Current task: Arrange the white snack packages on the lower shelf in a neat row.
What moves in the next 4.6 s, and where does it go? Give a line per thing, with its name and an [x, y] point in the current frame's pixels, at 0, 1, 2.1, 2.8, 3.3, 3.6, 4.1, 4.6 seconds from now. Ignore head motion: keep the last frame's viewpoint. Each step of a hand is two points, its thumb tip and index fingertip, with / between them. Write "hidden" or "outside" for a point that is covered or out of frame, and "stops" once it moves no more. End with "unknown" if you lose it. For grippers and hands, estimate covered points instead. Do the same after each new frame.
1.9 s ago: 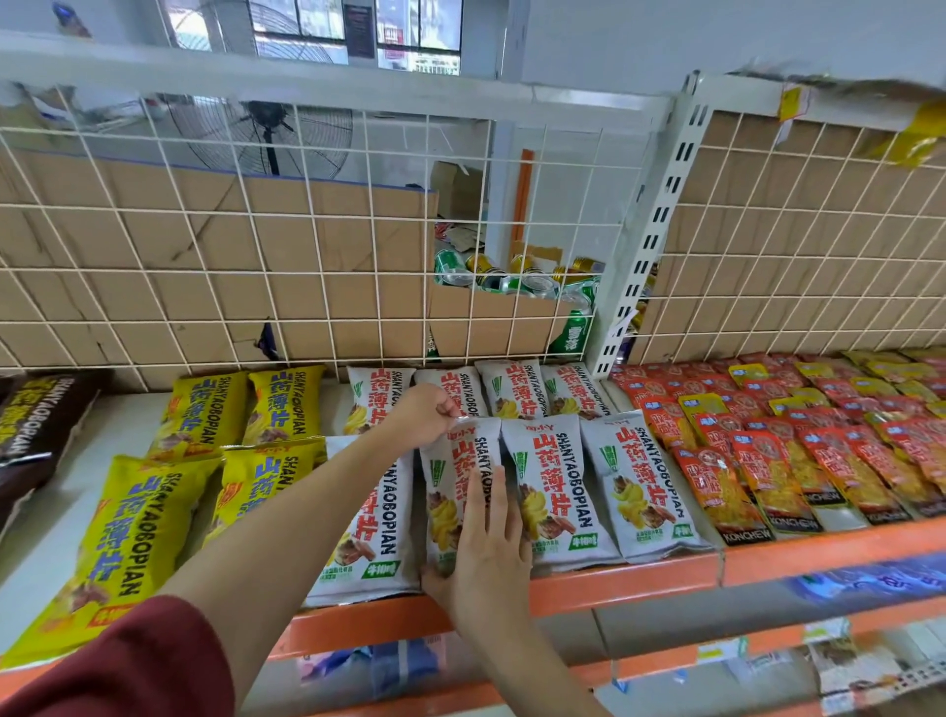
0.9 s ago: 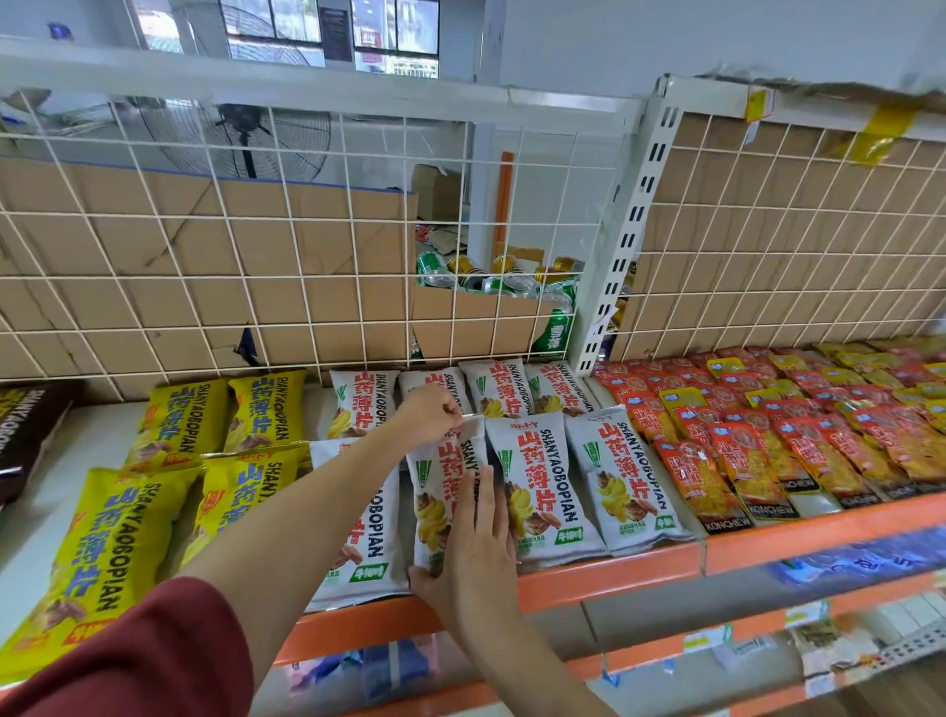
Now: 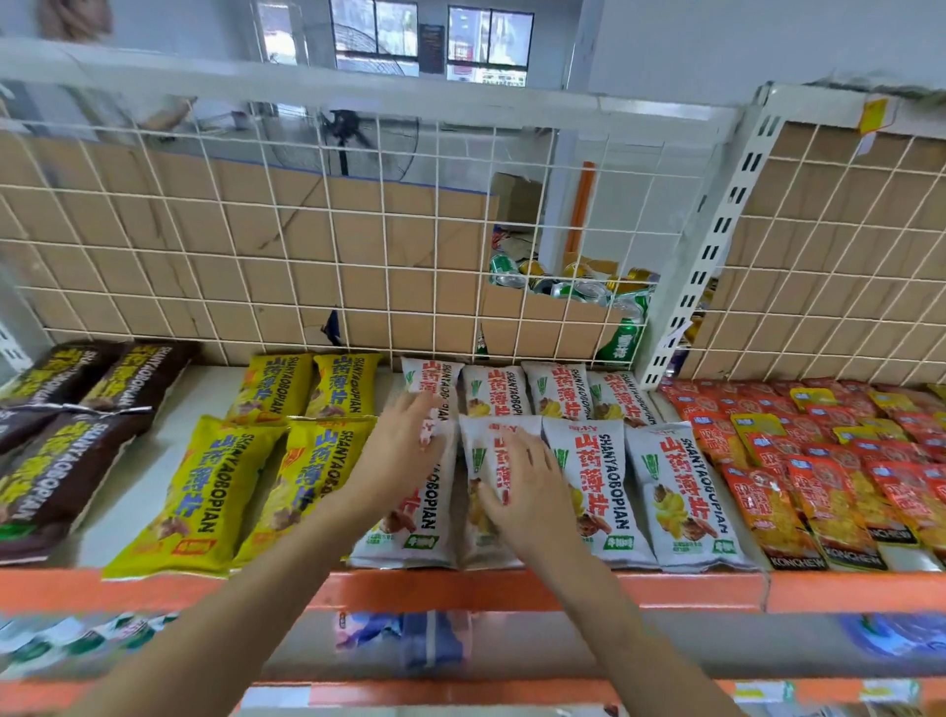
white snack bag: [409, 498] [417, 483] [428, 480] [418, 490] stops
left hand: [442, 431]/[444, 395] [462, 530]/[428, 449] [477, 523]/[444, 452] [566, 532]/[549, 466] [567, 530]/[549, 468] [569, 532]/[554, 467] [475, 470]/[434, 422] [470, 476]/[434, 431]
right hand: [476, 472]/[499, 419] [429, 415]/[443, 426] [457, 410]/[458, 404] [551, 458]/[559, 410] [563, 455]/[567, 417] [557, 450]/[560, 419] [639, 473]/[666, 427] [631, 468]/[662, 424]

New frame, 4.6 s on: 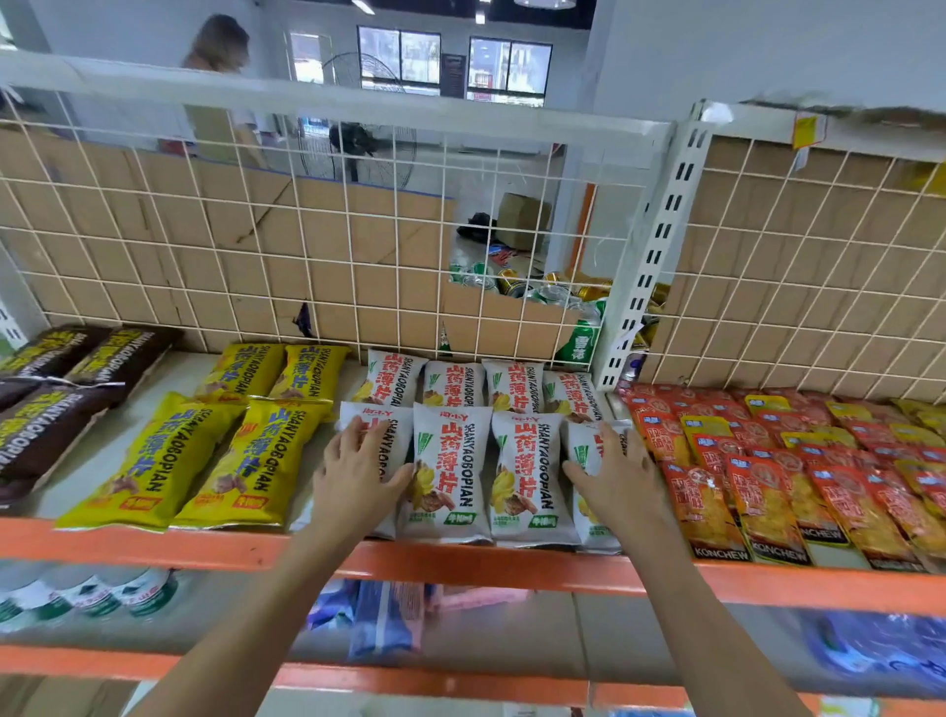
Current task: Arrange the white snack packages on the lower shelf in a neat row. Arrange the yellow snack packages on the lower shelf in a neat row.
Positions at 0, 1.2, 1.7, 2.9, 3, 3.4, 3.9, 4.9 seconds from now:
yellow snack bag: [241, 373] [241, 373] [242, 376] [246, 378] [247, 379] [246, 378] [245, 377] [221, 363]
yellow snack bag: [309, 374] [309, 374] [302, 375] [309, 381] [309, 381] [308, 381] [305, 380] [274, 364]
left hand: [410, 457]/[382, 414] [208, 392]/[219, 363] [264, 382]/[262, 343] [289, 357]/[314, 339] [290, 356]/[317, 339] [286, 355]/[308, 335] [265, 399]/[260, 339] [275, 395]/[286, 393]
right hand: [568, 458]/[603, 419] [280, 393]/[307, 354] [274, 381]/[312, 348] [259, 398]/[318, 346] [256, 400]/[319, 347] [259, 401]/[322, 347] [267, 386]/[312, 339] [208, 440]/[278, 403]

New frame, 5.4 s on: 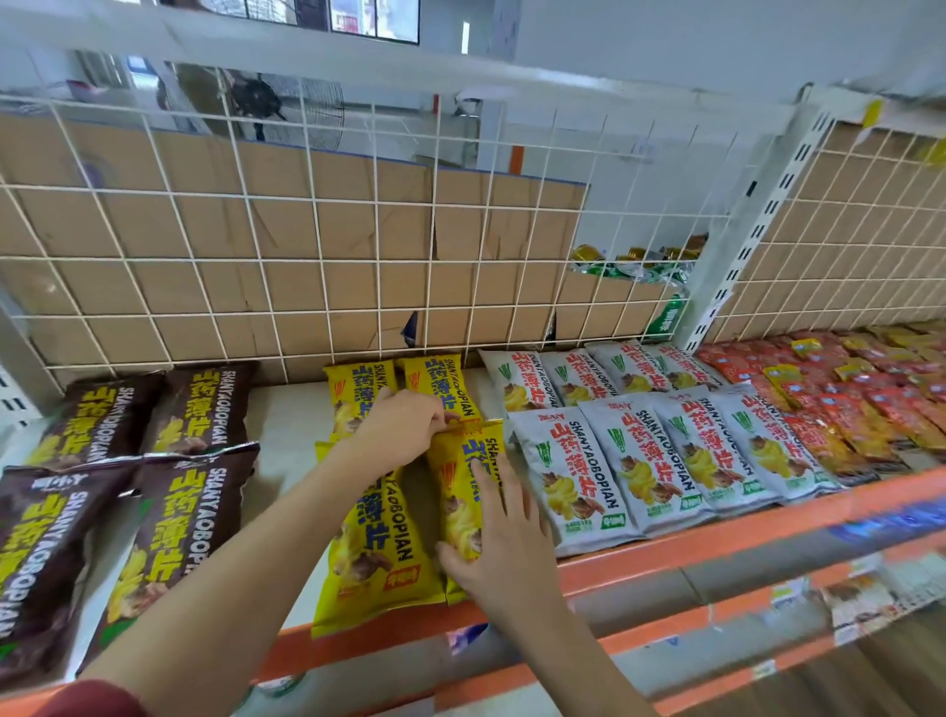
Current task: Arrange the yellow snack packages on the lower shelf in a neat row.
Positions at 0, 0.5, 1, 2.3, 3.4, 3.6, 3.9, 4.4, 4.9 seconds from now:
yellow snack bag: [372, 532] [372, 532] [372, 532] [376, 516] [380, 497] [382, 499] stops
left hand: [441, 413]/[438, 426] [435, 401]/[432, 411] [437, 406]/[434, 412] [425, 530]/[365, 449] [431, 534]/[372, 448] [438, 548]/[373, 455] [440, 550]/[369, 461] [436, 545]/[369, 458] [425, 487]/[389, 430]
right hand: [442, 545]/[472, 450] [431, 551]/[473, 452] [432, 546]/[485, 455] [362, 435]/[363, 430] [354, 419]/[382, 427] [362, 419]/[376, 429] [356, 422]/[366, 425] [359, 407]/[365, 410] [435, 473]/[460, 411]

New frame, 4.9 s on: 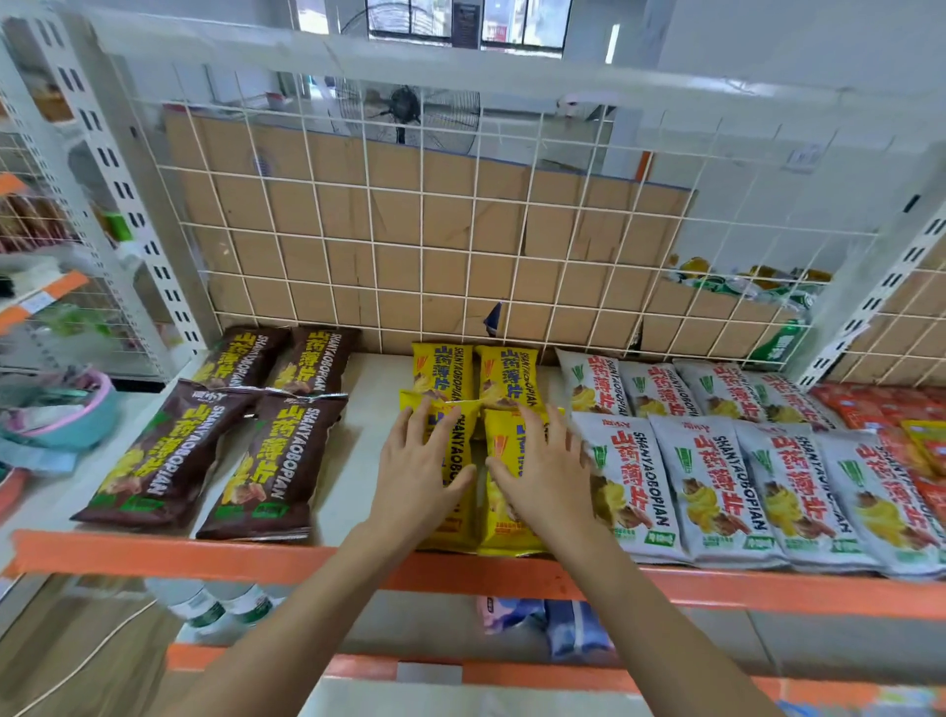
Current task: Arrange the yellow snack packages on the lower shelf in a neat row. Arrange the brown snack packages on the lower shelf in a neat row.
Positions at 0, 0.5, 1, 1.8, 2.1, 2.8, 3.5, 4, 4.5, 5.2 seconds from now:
brown snack bag: [241, 358] [241, 358] [241, 358] [241, 358] [241, 358] [245, 362] [258, 367] stops
brown snack bag: [313, 361] [313, 361] [313, 361] [313, 361] [313, 361] [315, 363] [328, 367] [332, 369] [329, 364] [318, 364]
left hand: [475, 461]/[454, 405] [471, 469]/[452, 413] [471, 474]/[451, 418] [258, 464]/[245, 427] [196, 431]/[200, 399] [257, 357]/[252, 322] [282, 375]/[271, 325] [286, 381]/[278, 331] [292, 373]/[282, 325] [281, 398]/[250, 335]
right hand: [488, 451]/[522, 399] [475, 464]/[517, 406] [478, 474]/[532, 413] [432, 465]/[437, 417] [355, 429]/[374, 395] [282, 363]/[305, 325] [290, 374]/[313, 324] [297, 374]/[317, 324] [295, 367]/[317, 320] [284, 372]/[299, 333]

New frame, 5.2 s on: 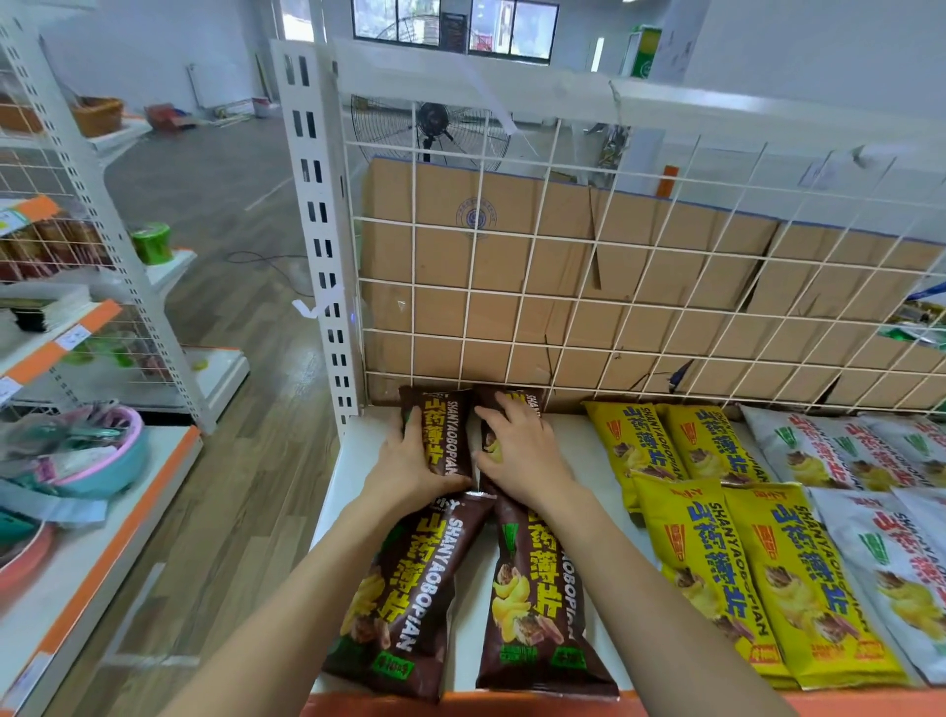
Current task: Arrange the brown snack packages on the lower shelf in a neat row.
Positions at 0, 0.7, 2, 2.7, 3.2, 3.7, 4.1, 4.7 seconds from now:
brown snack bag: [414, 588] [420, 584] [419, 563] [419, 561] [428, 566] [413, 583] stops
brown snack bag: [541, 594] [541, 594] [541, 594] [541, 594] [541, 594] [546, 574] [541, 565] [535, 560]
left hand: [469, 477]/[412, 400] [459, 524]/[410, 457] [462, 616]/[360, 531] [466, 615]/[368, 525] [459, 588]/[376, 508] [587, 614]/[525, 527] [604, 658]/[526, 539] [617, 650]/[518, 528]
right hand: [473, 448]/[476, 398] [448, 486]/[464, 478] [405, 473]/[415, 480] [411, 463]/[427, 475] [456, 450]/[457, 452] [564, 496]/[554, 468] [546, 476]/[551, 484] [527, 463]/[537, 461]

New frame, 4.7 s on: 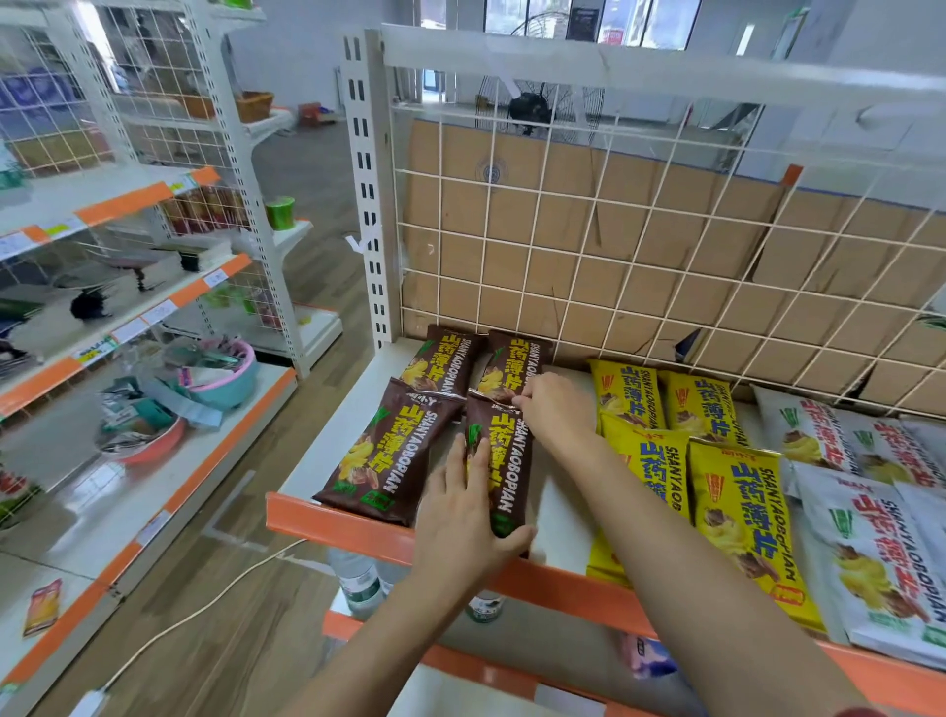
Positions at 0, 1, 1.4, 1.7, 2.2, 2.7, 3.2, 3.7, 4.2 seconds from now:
left hand: [531, 522]/[483, 429] [434, 463]/[397, 401] [432, 459]/[399, 400] [418, 456]/[395, 398] [404, 466]/[399, 413] [505, 505]/[504, 439] [798, 688]/[749, 578] outside outside
right hand: [514, 392]/[526, 396] [439, 481]/[481, 412] [438, 489]/[480, 418] [451, 478]/[493, 419] [589, 525]/[612, 483] outside/[910, 651] outside outside outside

